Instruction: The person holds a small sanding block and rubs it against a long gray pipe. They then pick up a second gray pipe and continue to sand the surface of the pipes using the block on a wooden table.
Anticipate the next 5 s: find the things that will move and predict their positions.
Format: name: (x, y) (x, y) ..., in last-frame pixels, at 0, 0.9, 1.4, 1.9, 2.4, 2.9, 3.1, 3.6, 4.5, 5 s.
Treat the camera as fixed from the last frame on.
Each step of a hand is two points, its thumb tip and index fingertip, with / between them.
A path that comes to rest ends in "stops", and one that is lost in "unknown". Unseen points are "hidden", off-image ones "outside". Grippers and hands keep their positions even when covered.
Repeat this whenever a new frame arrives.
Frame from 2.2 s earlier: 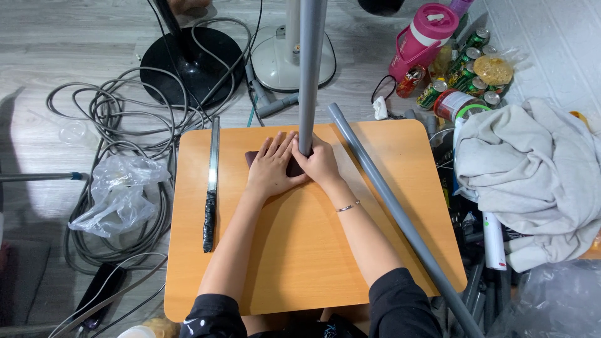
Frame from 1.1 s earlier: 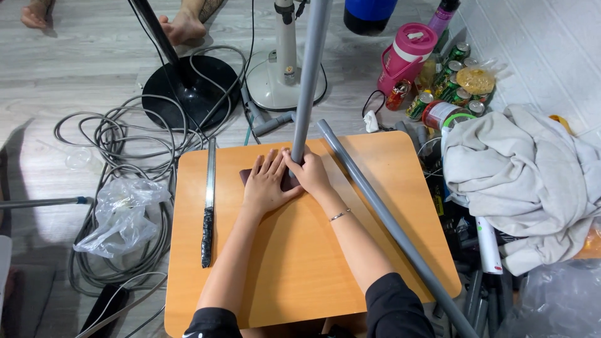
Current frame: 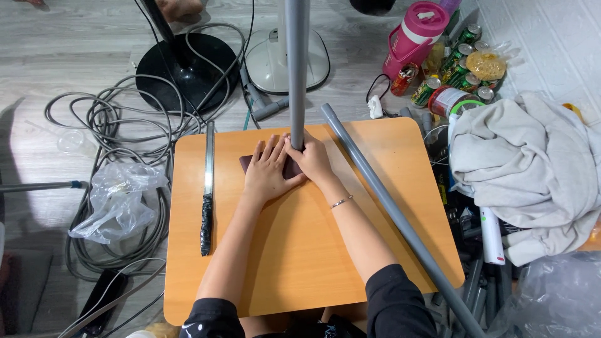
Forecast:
long gray PVC pipe: (298, 73) (338, 80) (301, 83) (302, 84) (310, 81) (310, 77) (328, 76) (319, 75) (325, 63) (398, 43)
right hand: (282, 139)/(292, 145) (294, 126)/(306, 127) (281, 132)/(300, 134) (280, 130)/(300, 135) (284, 129)/(302, 137) (287, 134)/(303, 143) (289, 135)/(304, 141) (290, 133)/(303, 140) (292, 133)/(301, 142) (288, 135)/(294, 144)

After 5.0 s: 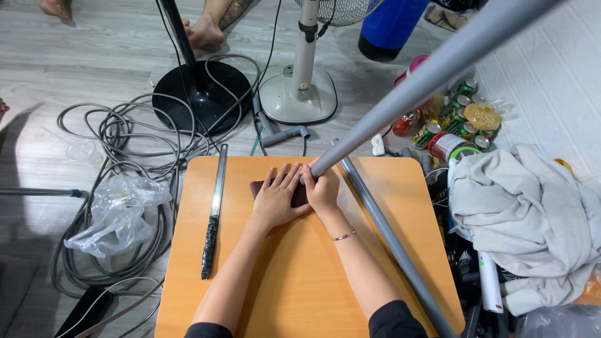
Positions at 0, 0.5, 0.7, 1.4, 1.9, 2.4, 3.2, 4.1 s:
long gray PVC pipe: (410, 92) (299, 83) (295, 79) (303, 68) (352, 74) (351, 76) (339, 71) (315, 86)
right hand: (300, 164)/(304, 173) (296, 170)/(307, 158) (298, 168)/(308, 156) (291, 165)/(303, 166) (301, 161)/(313, 165) stops

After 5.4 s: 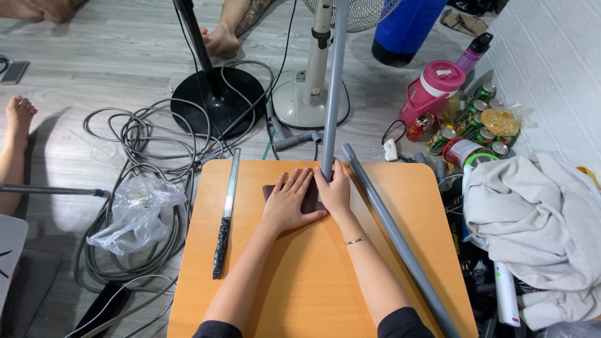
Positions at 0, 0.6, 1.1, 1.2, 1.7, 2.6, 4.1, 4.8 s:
long gray PVC pipe: (334, 90) (316, 89) (316, 90) (316, 90) (317, 91) (320, 83) (317, 92) (312, 94)
right hand: (317, 168)/(328, 157) (311, 172)/(324, 156) (310, 167)/(321, 152) (310, 167)/(321, 152) (309, 166)/(320, 151) (312, 148)/(322, 135) (312, 163)/(322, 148) (310, 170)/(320, 154)

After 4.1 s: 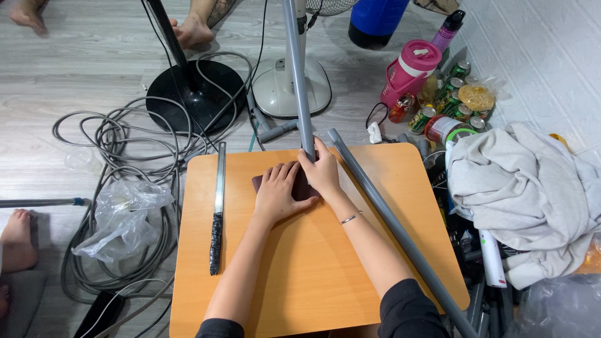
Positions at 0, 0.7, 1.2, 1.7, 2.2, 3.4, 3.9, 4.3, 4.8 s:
long gray PVC pipe: (300, 82) (295, 84) (308, 82) (304, 84) (309, 83) (308, 87) (302, 90) (305, 89) (325, 86)
right hand: (300, 153)/(309, 138) (299, 160)/(307, 144) (307, 157)/(316, 142) (301, 158)/(312, 144) (294, 159)/(311, 141) (296, 159)/(314, 144) (290, 164)/(309, 147) (289, 165)/(307, 152) (297, 159)/(316, 145)

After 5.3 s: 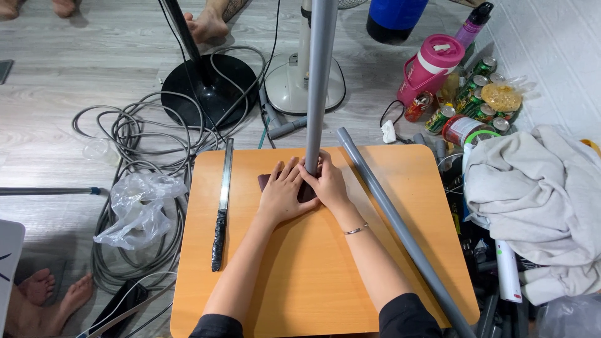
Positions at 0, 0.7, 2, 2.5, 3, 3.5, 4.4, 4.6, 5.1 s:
long gray PVC pipe: (317, 86) (333, 84) (303, 94) (322, 90) (292, 87) (296, 90) (316, 90) (313, 90) (329, 88)
right hand: (296, 165)/(314, 154) (298, 162)/(317, 152) (296, 162)/(305, 164) (298, 157)/(312, 170) stops

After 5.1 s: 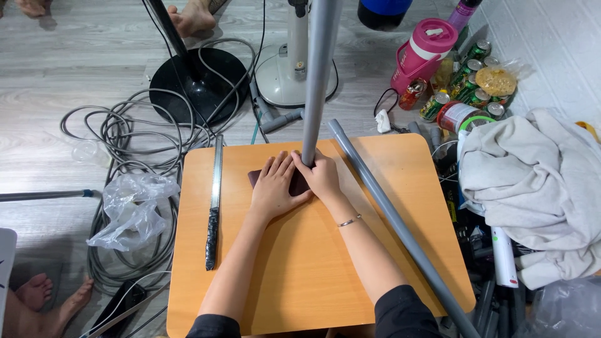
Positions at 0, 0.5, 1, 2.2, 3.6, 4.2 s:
long gray PVC pipe: (316, 83) (295, 83) (284, 84) (298, 80) stops
right hand: (290, 154)/(304, 168) (294, 156)/(302, 170) (296, 158)/(303, 161) (301, 151)/(304, 150) (296, 144)/(303, 138) (298, 151)/(304, 143)

